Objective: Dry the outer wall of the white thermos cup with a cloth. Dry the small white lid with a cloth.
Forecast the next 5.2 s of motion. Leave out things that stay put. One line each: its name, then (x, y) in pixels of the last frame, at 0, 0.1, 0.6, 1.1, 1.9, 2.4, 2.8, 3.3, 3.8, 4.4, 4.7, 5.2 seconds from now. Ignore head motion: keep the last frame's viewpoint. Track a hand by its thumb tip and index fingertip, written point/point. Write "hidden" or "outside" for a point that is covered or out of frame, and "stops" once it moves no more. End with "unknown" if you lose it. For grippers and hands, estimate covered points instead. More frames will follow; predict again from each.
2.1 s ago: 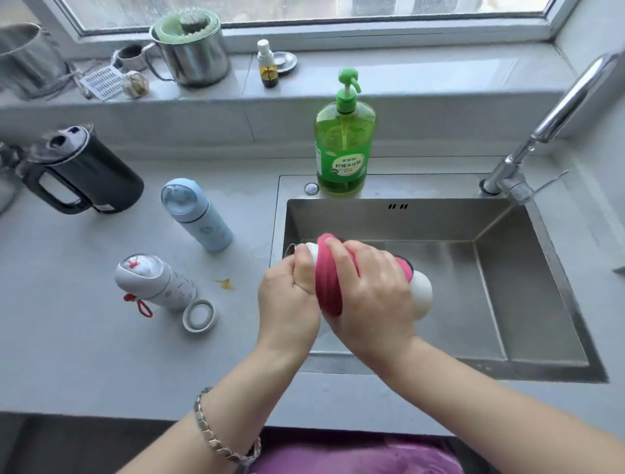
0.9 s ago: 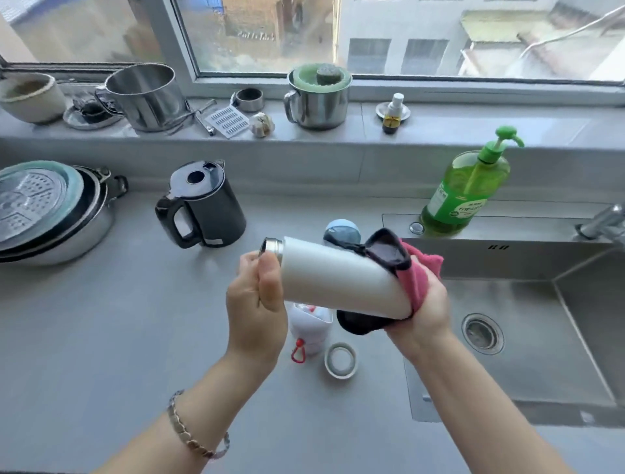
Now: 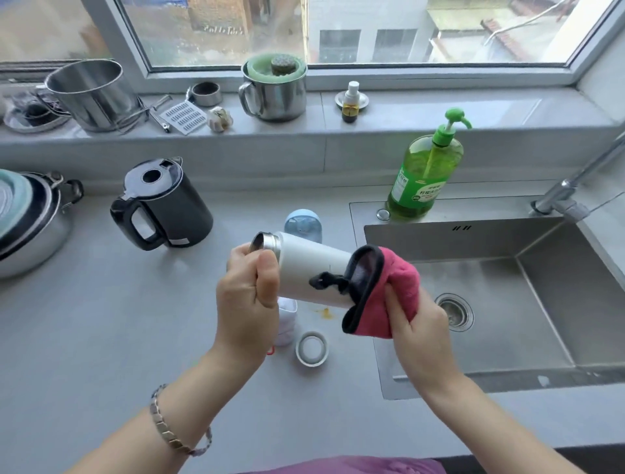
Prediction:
pink cloth with black trim: (383, 291) (367, 307) (354, 305) (369, 306) (394, 341) (360, 325) (342, 324) (356, 351) (360, 354) (377, 361) (366, 346) (364, 352)
plain white thermos cup: (317, 272) (322, 271) (202, 244) (230, 271) stops
small white lid: (311, 349) (311, 349) (311, 349) (311, 349) (313, 337) (334, 313) (326, 316) (347, 333) (335, 324) (359, 366) (351, 364) (211, 350)
left hand: (260, 255)/(275, 285) (284, 247)/(278, 282) (155, 227)/(164, 260) (232, 251)/(216, 269) (315, 364)/(323, 329) (348, 338)/(331, 294) (350, 349)/(336, 301) (363, 365)/(342, 311) (355, 336)/(337, 310) (363, 391)/(358, 320) (364, 399)/(350, 325) (219, 366)/(204, 334)
right hand: (381, 280)/(375, 289) (349, 307)/(353, 256) (344, 306)/(343, 293) (361, 297)/(359, 293) (388, 331)/(389, 332) (371, 297)/(337, 302) (337, 323)/(333, 294) (355, 304)/(327, 311) (358, 345)/(348, 316) (377, 328)/(351, 325) (354, 322)/(338, 319) (378, 312)/(355, 333)

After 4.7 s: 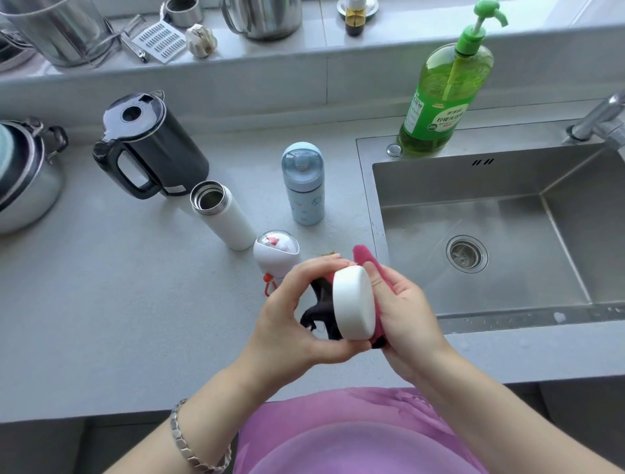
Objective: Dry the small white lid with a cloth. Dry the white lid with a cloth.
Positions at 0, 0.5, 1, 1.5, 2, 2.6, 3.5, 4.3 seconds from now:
pink cloth with black trim: (371, 283) (370, 292) (361, 281) (389, 284) (365, 272) (377, 270) (362, 269) (383, 281)
small white lid: (353, 302) (216, 295) stops
white domed lid with red loop: (276, 252) (276, 252) (276, 252) (265, 242) (342, 291) (356, 293) (338, 284) (356, 282)
left hand: (368, 336)/(352, 260) (226, 309)/(209, 281) (275, 257)/(245, 218) (289, 259)/(259, 205) (349, 303)/(344, 250) (351, 303)/(352, 260) (353, 314)/(348, 255) (370, 319)/(360, 257)
right hand: (357, 259)/(340, 257) (385, 251)/(360, 273) (374, 248)/(352, 264) (406, 246)/(378, 258) (334, 264)/(338, 250) (392, 269)/(369, 233) (341, 259)/(334, 247) (361, 278)/(360, 253)

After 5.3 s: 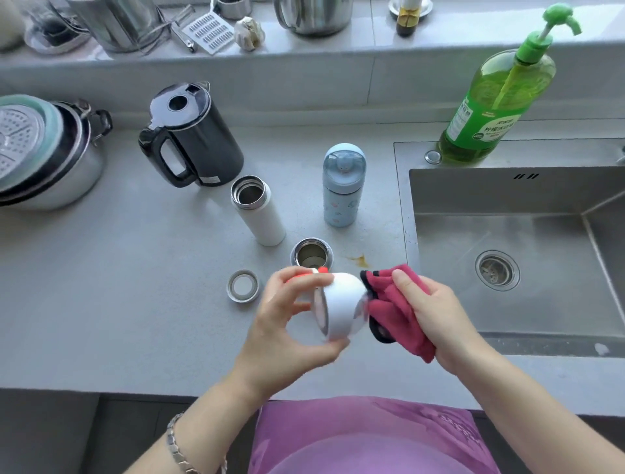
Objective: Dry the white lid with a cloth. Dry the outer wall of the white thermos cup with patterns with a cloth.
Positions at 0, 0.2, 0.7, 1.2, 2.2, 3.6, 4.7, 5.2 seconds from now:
pink cloth with black trim: (397, 311) (399, 297) (384, 292) (419, 306) (545, 207) (404, 286) (425, 297) (394, 293)
white domed lid with red loop: (341, 306) (207, 284) (200, 288) (193, 291) stops
white patterned thermos cup: (311, 256) (311, 256) (311, 256) (312, 260) (517, 237) (387, 286) (396, 303) (373, 305)
left hand: (347, 342)/(336, 280) (222, 297)/(208, 260) (224, 299)/(205, 257) (326, 270)/(311, 233) (397, 294)/(399, 278) (387, 312)/(385, 259) (397, 327)/(391, 266) (382, 330)/(381, 267)
right hand: (390, 270)/(373, 277) (388, 269)/(372, 268) (386, 252)/(361, 255) (426, 271)/(399, 268) (508, 239)/(522, 194) (402, 271)/(379, 252) (424, 287)/(400, 260) (386, 303)/(377, 270)

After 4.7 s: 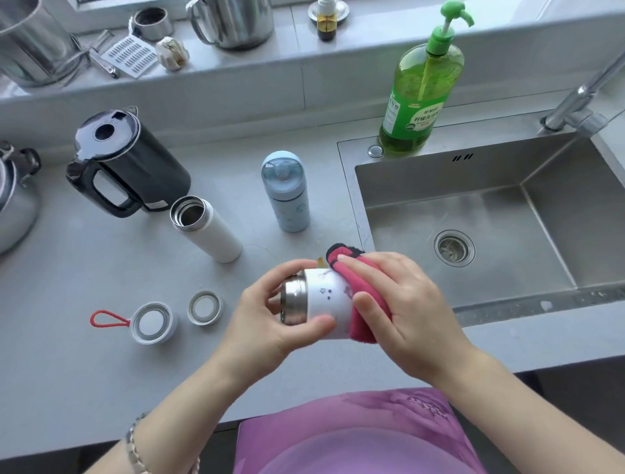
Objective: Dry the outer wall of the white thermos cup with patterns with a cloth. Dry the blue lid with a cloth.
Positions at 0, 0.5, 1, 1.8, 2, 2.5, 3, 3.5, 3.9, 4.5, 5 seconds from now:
pink cloth with black trim: (361, 291) (335, 292) (397, 301) (372, 314) (386, 295) (347, 307) (356, 294) (394, 268) (433, 227) (400, 262) (410, 257)
white patterned thermos cup: (327, 303) (309, 308) (347, 309) (345, 348) (337, 323) (295, 307) (235, 333) (229, 331) stops
blue domed lid with loop: (283, 174) (283, 174) (283, 174) (283, 174) (283, 174) (283, 174) (283, 174) (285, 174) (328, 173) (373, 277) (383, 257)
left hand: (334, 325)/(325, 267) (326, 330)/(317, 269) (332, 346)/(332, 265) (339, 380)/(329, 299) (330, 354)/(310, 282) (302, 332)/(274, 278) (253, 352)/(234, 299) (305, 192)/(271, 149) (347, 199)/(313, 143) (383, 306)/(374, 241) (370, 281)/(345, 207)
right hand: (355, 282)/(338, 258) (325, 303)/(319, 272) (365, 277)/(343, 269) (308, 300)/(334, 325) (337, 280)/(326, 294) (334, 268)/(345, 305) (349, 259)/(351, 290) (395, 233)/(395, 265) (465, 192)/(430, 223) (376, 219)/(369, 231) (385, 257)/(388, 223)

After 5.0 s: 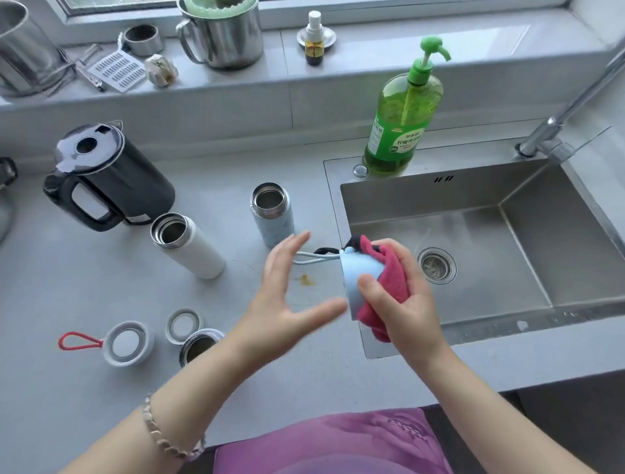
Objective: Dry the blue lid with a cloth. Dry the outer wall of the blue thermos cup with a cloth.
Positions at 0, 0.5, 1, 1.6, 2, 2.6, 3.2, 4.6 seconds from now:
pink cloth with black trim: (387, 283) (336, 300) (352, 302) (356, 337) (349, 316) (354, 298) (413, 265) (423, 291)
blue domed lid with loop: (361, 281) (322, 307) (320, 308) (317, 307) (231, 297) (218, 304) stops
blue patterned thermos cup: (272, 215) (272, 215) (272, 215) (272, 215) (272, 215) (266, 210) (370, 211) (368, 257)
left hand: (348, 307)/(325, 231) (343, 329)/(319, 265) (328, 343)/(310, 269) (324, 340)/(315, 282) (231, 319)/(236, 282) (269, 235)/(265, 187) (349, 238)/(342, 198) (351, 294)/(327, 243)
right hand: (362, 283)/(367, 248) (335, 303)/(314, 270) (318, 244)/(299, 269) (343, 275)/(316, 300) (342, 303)/(338, 299) (353, 281)/(333, 273) (416, 221)/(398, 232) (408, 238)/(396, 242)

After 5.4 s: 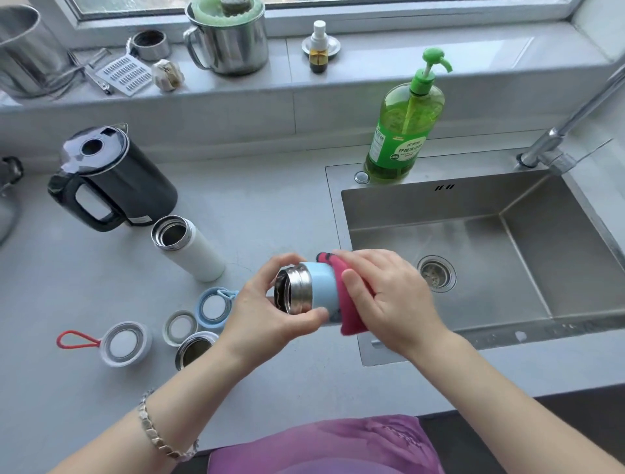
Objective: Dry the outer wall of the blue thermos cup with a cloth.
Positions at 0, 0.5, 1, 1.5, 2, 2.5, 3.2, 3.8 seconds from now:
pink cloth with black trim: (347, 293) (399, 311) (367, 304) (404, 322) (375, 309) (373, 316) (363, 323) (355, 295)
blue patterned thermos cup: (320, 291) (340, 304) (321, 306) (335, 320) (314, 310) (337, 337) (323, 287) (249, 254)
left hand: (328, 320)/(314, 264) (314, 335)/(320, 270) (325, 321)/(312, 272) (318, 349)/(317, 286) (319, 323)/(301, 283) (321, 363)/(315, 292) (315, 298)/(291, 264) (261, 260)/(244, 226)
right hand: (345, 267)/(327, 250) (369, 283)/(351, 270) (352, 287)/(341, 273) (359, 279)/(338, 289) (354, 298)/(345, 277) (311, 295)/(318, 335) (376, 263)/(344, 276) (345, 276)/(342, 278)

